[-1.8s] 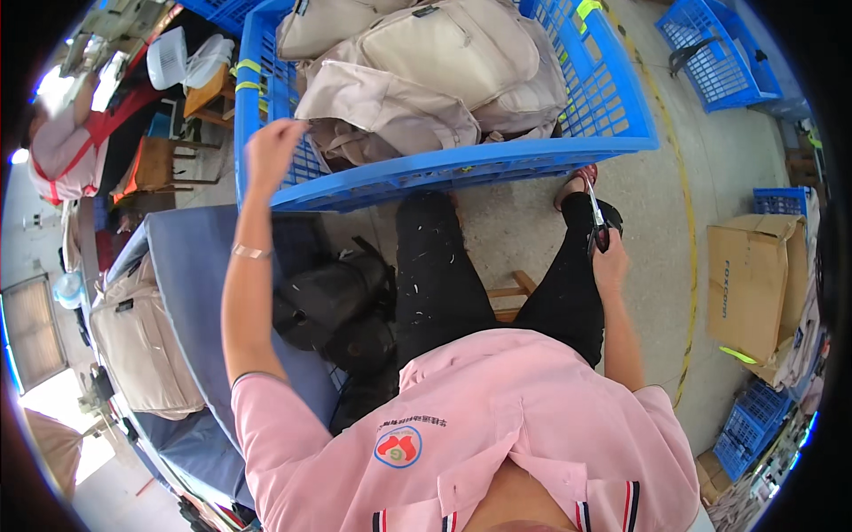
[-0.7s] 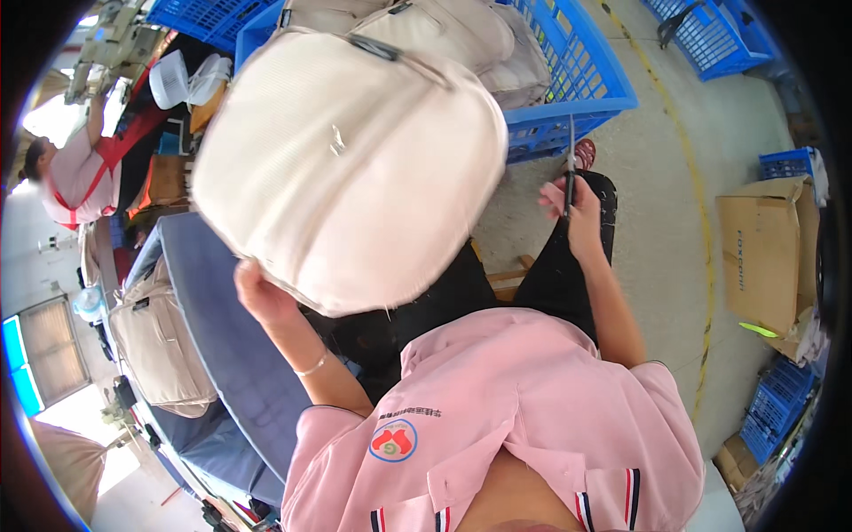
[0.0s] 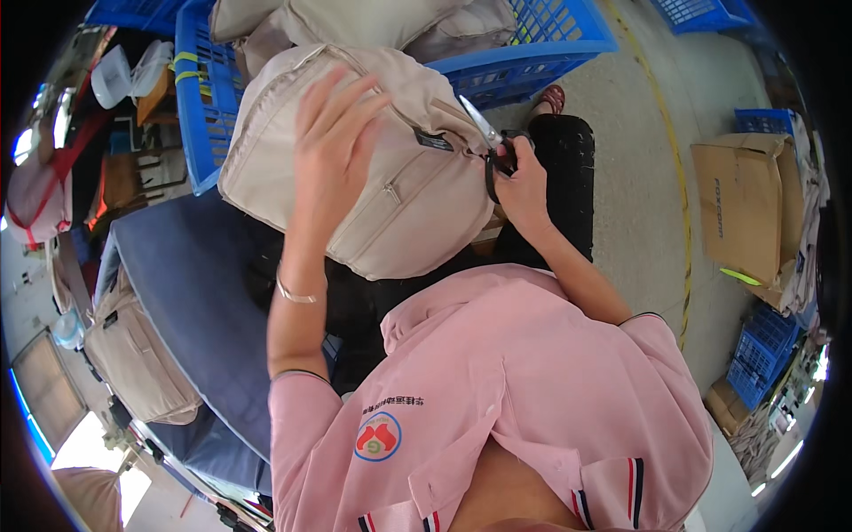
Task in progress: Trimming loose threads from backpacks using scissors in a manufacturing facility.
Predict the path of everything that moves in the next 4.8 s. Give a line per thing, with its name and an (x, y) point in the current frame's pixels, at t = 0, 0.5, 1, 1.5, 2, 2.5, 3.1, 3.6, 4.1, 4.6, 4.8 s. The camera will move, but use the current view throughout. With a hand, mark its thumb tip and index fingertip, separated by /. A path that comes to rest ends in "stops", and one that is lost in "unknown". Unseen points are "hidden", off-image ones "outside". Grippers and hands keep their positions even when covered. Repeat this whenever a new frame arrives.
black-handled scissors: (495, 146) (530, 144) (551, 147) (537, 133) (483, 85) (494, 143) (483, 142) (473, 138) (503, 101) (513, 106) (504, 111)
beige backpack: (366, 162) (385, 166) (396, 171) (400, 171) (401, 178) (398, 177) (397, 174) (396, 174) (395, 160) (373, 147) (357, 152)
left hand: (371, 123)/(377, 110) (378, 108)/(380, 103) (403, 96)/(394, 95) (413, 119)/(408, 115) (383, 111)/(378, 100) (368, 114)/(362, 109) (368, 114)/(360, 110) (365, 117)/(361, 113) (320, 133)/(271, 99) (322, 237)/(327, 229) (269, 227)/(279, 212)
right hand: (486, 165)/(501, 149) (498, 181)/(515, 166) (524, 183)/(539, 165) (506, 148)/(531, 131) (446, 129)/(469, 111) (493, 175)/(523, 133) (486, 175)/(517, 148) (478, 166)/(502, 138) (486, 125)/(505, 133) (491, 140)/(501, 139) (478, 149)/(483, 150)

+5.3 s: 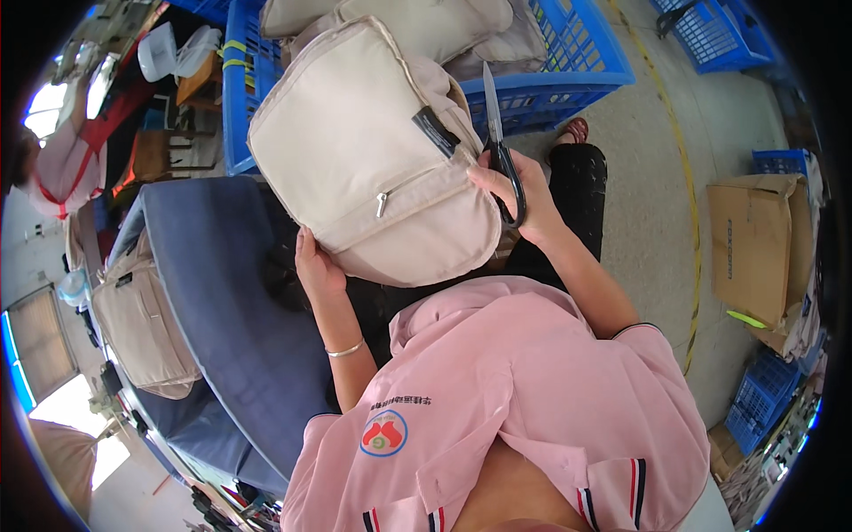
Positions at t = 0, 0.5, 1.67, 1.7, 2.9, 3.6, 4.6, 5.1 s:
black-handled scissors: (498, 144) (575, 122) (503, 146) (503, 145) (510, 163) (496, 150) (532, 131) (521, 168)
beige backpack: (373, 157) (250, 160) (401, 196) (400, 196) (398, 195) (383, 207) (121, 334) (146, 323)
left hand: (303, 227)/(310, 214) (171, 216)/(178, 210) (390, 133)/(390, 132) (390, 133)/(390, 132) (404, 148)/(401, 148) (358, 142)/(359, 134) (129, 400)/(130, 413) (164, 318)/(151, 315)
right hand: (471, 173)/(478, 176) (544, 131)/(536, 128) (503, 187)/(540, 141) (503, 187)/(540, 143) (505, 198)/(544, 169) (492, 189)/(524, 152) (515, 146)/(527, 150) (504, 181)/(527, 191)

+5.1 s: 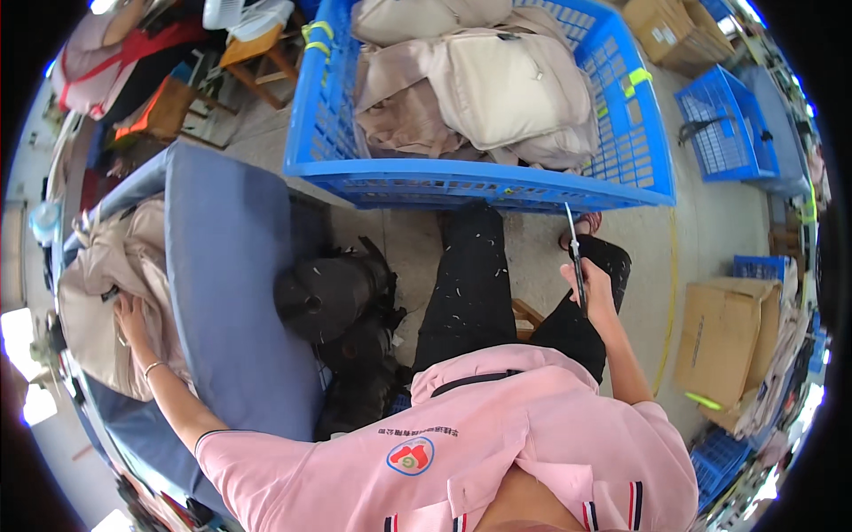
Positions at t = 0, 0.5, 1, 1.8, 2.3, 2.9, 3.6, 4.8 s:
black-handled scissors: (576, 258) (606, 264) (593, 281) (633, 264) (560, 250) (578, 242) (564, 235) (572, 235)
beige backpack: (503, 86) (503, 86) (507, 85) (615, 179) (501, 238) (512, 249) (533, 259) (470, 238)
left hand: (138, 298)/(122, 290) (170, 200)/(158, 189) (457, 108)/(443, 110) (330, 156)/(324, 100) (380, 158)/(385, 131) (502, 150)/(498, 148) (497, 172)/(497, 170) (411, 213)/(387, 191)
right hand: (561, 267)/(573, 278) (591, 271)/(603, 289) (582, 289)/(594, 302) (624, 262)/(609, 269) (541, 262)/(544, 261) (564, 257)/(580, 255) (555, 269)/(585, 243) (555, 250)/(580, 253)

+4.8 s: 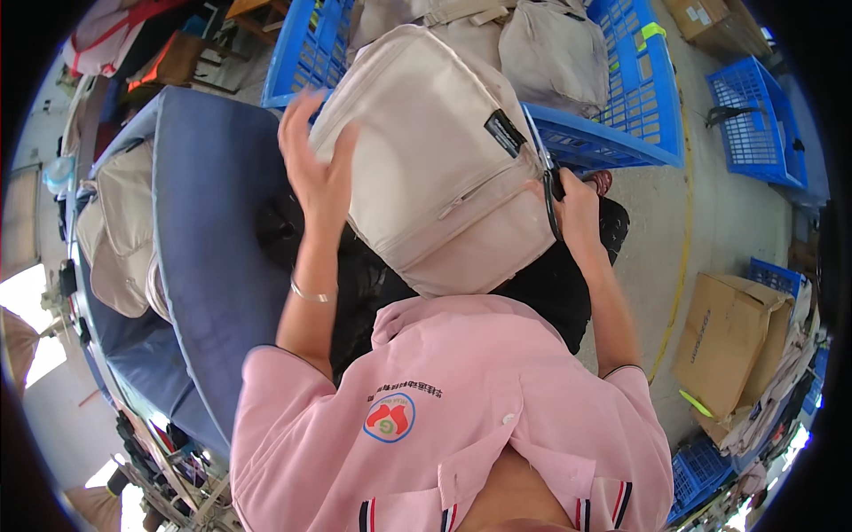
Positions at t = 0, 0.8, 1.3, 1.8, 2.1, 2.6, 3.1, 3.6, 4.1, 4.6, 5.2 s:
black-handled scissors: (549, 173) (574, 211) (622, 205) (587, 176) (572, 164) (559, 156) (554, 156) (553, 163) (545, 162) stops
beige backpack: (433, 166) (327, 140) (449, 213) (466, 186) (465, 188) (462, 186) (460, 186) (459, 188) (456, 189) stops
left hand: (354, 131)/(330, 110) (233, 209)/(235, 198) (420, 140)/(430, 124) (466, 93)/(468, 88) (460, 95)/(462, 87) (463, 101)/(466, 99) (457, 103)/(461, 102) (452, 112)/(460, 111) (448, 117)/(457, 116) (445, 122)/(451, 119) (442, 125)/(451, 121)
right hand: (525, 185)/(558, 195) (555, 213)/(550, 230) (587, 190)/(605, 183) (563, 194)/(597, 189) (554, 195)/(598, 165) (542, 187)/(586, 157) (537, 191)/(582, 171) (537, 196)/(580, 171) (528, 199)/(571, 167) stops

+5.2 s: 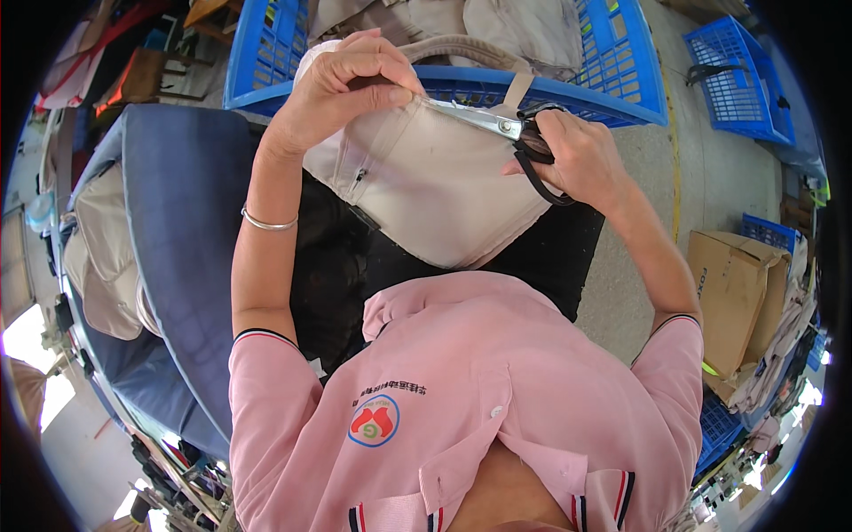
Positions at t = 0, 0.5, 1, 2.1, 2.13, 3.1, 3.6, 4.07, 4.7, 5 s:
black-handled scissors: (516, 130) (523, 91) (535, 115) (574, 117) (583, 119) (612, 149) (555, 104) (574, 163) (586, 161) (581, 172)
beige backpack: (426, 173) (429, 165) (435, 166) (424, 171) (416, 172) (368, 180) (433, 189) (432, 184) (425, 182) (198, 157)
left hand: (405, 102)/(413, 96) (393, 76)/(400, 71) (428, 87)/(428, 77) (383, 119)/(376, 88) (375, 117)/(371, 91) (243, 148)/(246, 147) (402, 113)/(409, 106) (486, 121)/(477, 119) (488, 135)/(489, 120) (136, 99)/(134, 85)
right hand: (504, 171)/(547, 133) (509, 130)/(541, 112) (523, 140)/(547, 136) (543, 125)/(566, 120) (554, 116)/(572, 118) (574, 154)/(577, 145) (503, 142)/(524, 130) (549, 195)/(594, 170) (562, 186)/(597, 178) (559, 194)/(589, 192)

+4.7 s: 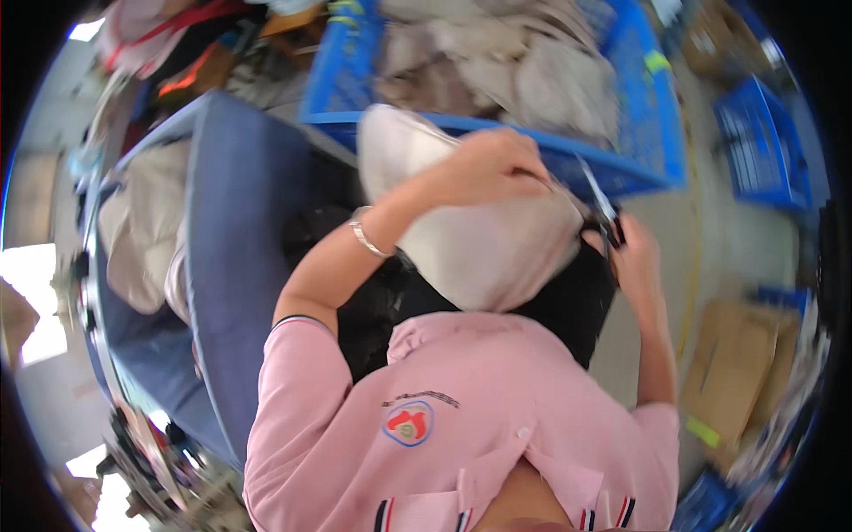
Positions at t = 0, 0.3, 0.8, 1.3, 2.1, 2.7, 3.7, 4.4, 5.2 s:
black-handled scissors: (608, 217) (604, 227) (564, 240) (582, 246) (589, 258) (639, 225) (592, 211) (614, 181) (600, 247)
beige backpack: (473, 219) (358, 127) (160, 200) (158, 219) stops
beige backpack: (562, 90) (562, 90) (562, 90) (562, 90) (579, 87) (591, 92) (535, 164) (560, 188) (541, 185)
left hand: (531, 183)/(533, 172) (248, 79)/(248, 67) (101, 239)/(96, 246) (212, 96)/(215, 94) (560, 103)/(550, 107) (471, 141)/(475, 145) (631, 149)/(643, 130) (586, 116)/(580, 112) (574, 137)/(567, 131)
right hand: (587, 237)/(617, 233) (584, 246)/(609, 246) (549, 256)/(575, 262) (566, 256)/(587, 269) (575, 267)/(594, 277) (627, 217)/(611, 220) (568, 236)/(582, 221) (588, 193)/(602, 185) (576, 269)/(609, 258)

